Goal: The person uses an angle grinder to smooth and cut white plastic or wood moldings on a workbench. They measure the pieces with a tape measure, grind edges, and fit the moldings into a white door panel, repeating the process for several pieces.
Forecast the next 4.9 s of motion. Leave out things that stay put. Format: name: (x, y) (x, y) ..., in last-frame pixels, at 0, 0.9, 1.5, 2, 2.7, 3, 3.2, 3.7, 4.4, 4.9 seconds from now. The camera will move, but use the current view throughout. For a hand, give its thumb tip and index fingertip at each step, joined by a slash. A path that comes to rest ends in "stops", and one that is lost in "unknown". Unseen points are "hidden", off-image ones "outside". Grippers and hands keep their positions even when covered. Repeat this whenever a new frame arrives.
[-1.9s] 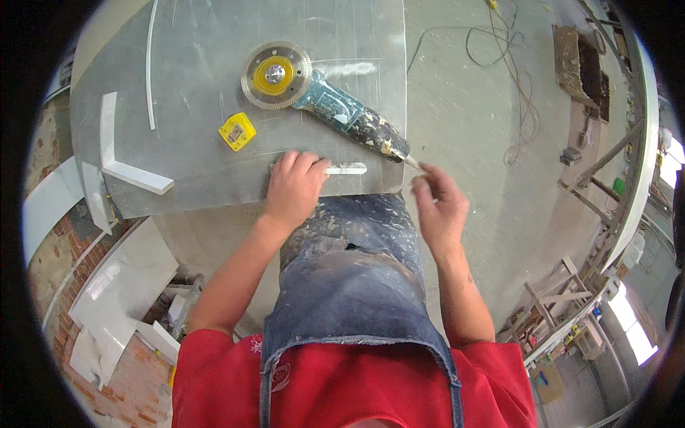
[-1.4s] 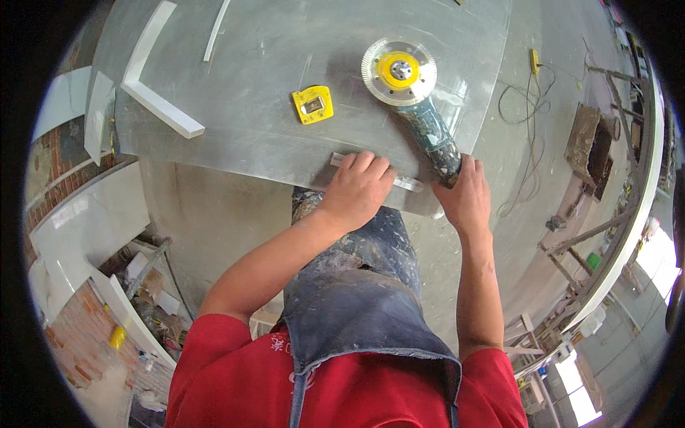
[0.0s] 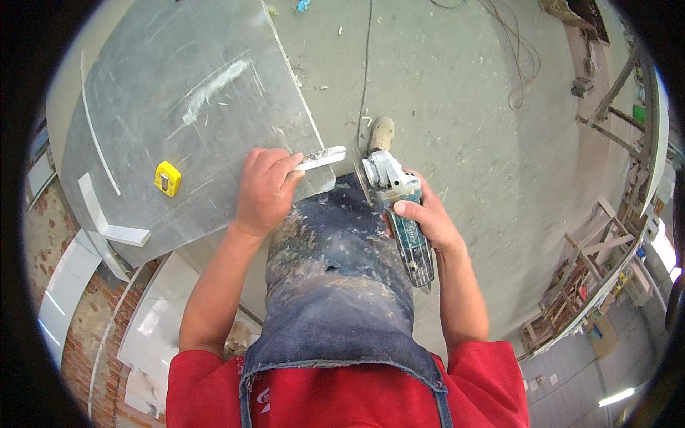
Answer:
short white molding strip: (308, 162) (308, 161) (307, 161) (304, 160) (309, 164) (317, 163) (319, 162) (318, 163) (184, 378) (351, 405)
teal angle grinder: (399, 209) (393, 195) (394, 195) (414, 167) (388, 191) (378, 193) (377, 193) (387, 197) (234, 129) (244, 82)
left hand: (300, 175)/(300, 157) (298, 173)/(298, 156) (298, 173)/(298, 156) (291, 170)/(296, 152) (301, 178)/(298, 162) (312, 180)/(305, 166) (314, 180)/(306, 168) (314, 178)/(305, 165) (182, 392)/(191, 367) (353, 411)/(346, 401)
right hand: (394, 204)/(394, 173) (381, 187)/(381, 162) (382, 182)/(381, 165) (403, 177)/(395, 143) (375, 178)/(375, 161) (367, 177)/(369, 164) (368, 176)/(368, 164) (386, 167)/(379, 168) (299, 162)/(283, 127) (335, 123)/(296, 65)

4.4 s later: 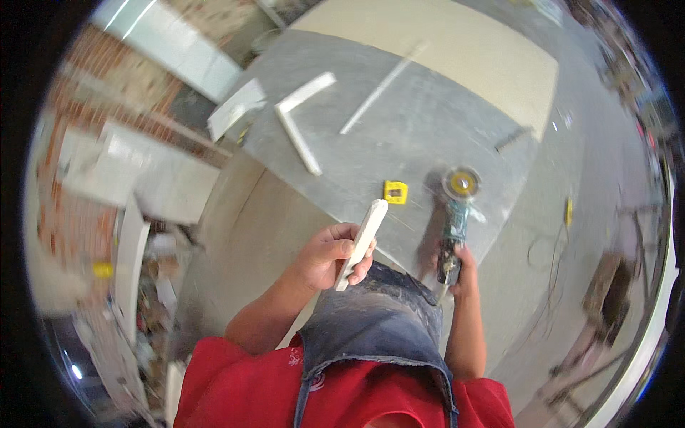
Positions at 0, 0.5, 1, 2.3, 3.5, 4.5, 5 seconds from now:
short white molding strip: (362, 244) (314, 385) outside outside outside (232, 410) (231, 415)
teal angle grinder: (456, 219) (460, 207) (440, 224) stops
left hand: (350, 244)/(369, 248) (306, 392)/(313, 379) outside outside outside outside (227, 415)/(229, 411)
right hand: (454, 253)/(450, 236) (454, 255)/(471, 222) outside outside outside (239, 418)/(236, 411) (240, 427)/(239, 419)

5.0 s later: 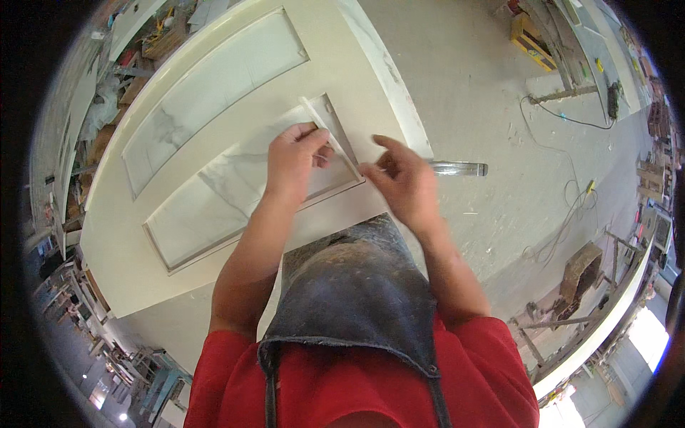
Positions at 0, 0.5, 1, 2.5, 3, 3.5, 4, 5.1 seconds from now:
left hand: (325, 133)/(325, 132) (331, 130)/(332, 131) (338, 129)/(336, 127) (367, 68)/(351, 55) (560, 29)/(558, 24) (573, 40)/(569, 38) (561, 13)/(558, 11) (569, 43)/(566, 40)
right hand: (367, 169)/(376, 144) (424, 191)/(429, 178) (429, 197)/(433, 183) (585, 184)/(584, 179) (594, 141)/(591, 139) (584, 79)/(580, 75) (587, 63)/(585, 64) (596, 76)/(598, 75)

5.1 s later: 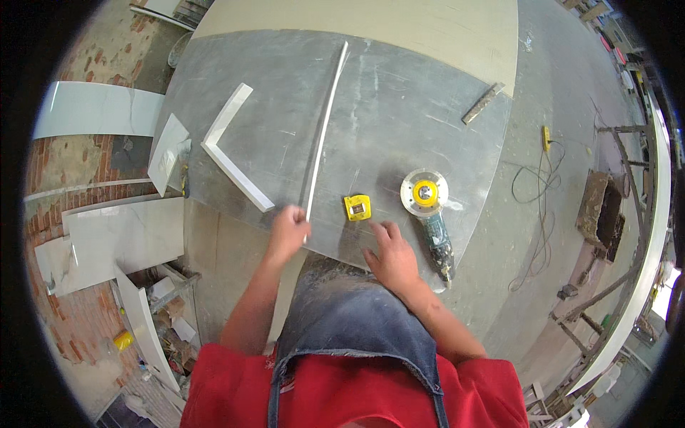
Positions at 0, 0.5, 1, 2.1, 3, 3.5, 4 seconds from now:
yellow tape measure: (358, 208) (356, 205) (363, 264) (431, 267) (406, 270) (383, 259) (311, 277)
long thin white molding strip: (322, 137) (323, 166) (321, 183) (250, 148) (342, 173) (317, 196) (317, 196)
left hand: (307, 224)/(302, 219) (300, 258)/(297, 253) (286, 241)/(294, 240) (180, 142)/(201, 126) (328, 191)/(348, 181) (353, 236)/(363, 230) (332, 279)/(316, 250)
right hand: (368, 251)/(375, 223) (359, 219)/(370, 191) (377, 257)/(372, 244) (436, 254)/(434, 239) (424, 253)/(415, 236) (397, 239)/(392, 232) (328, 266)/(328, 261)

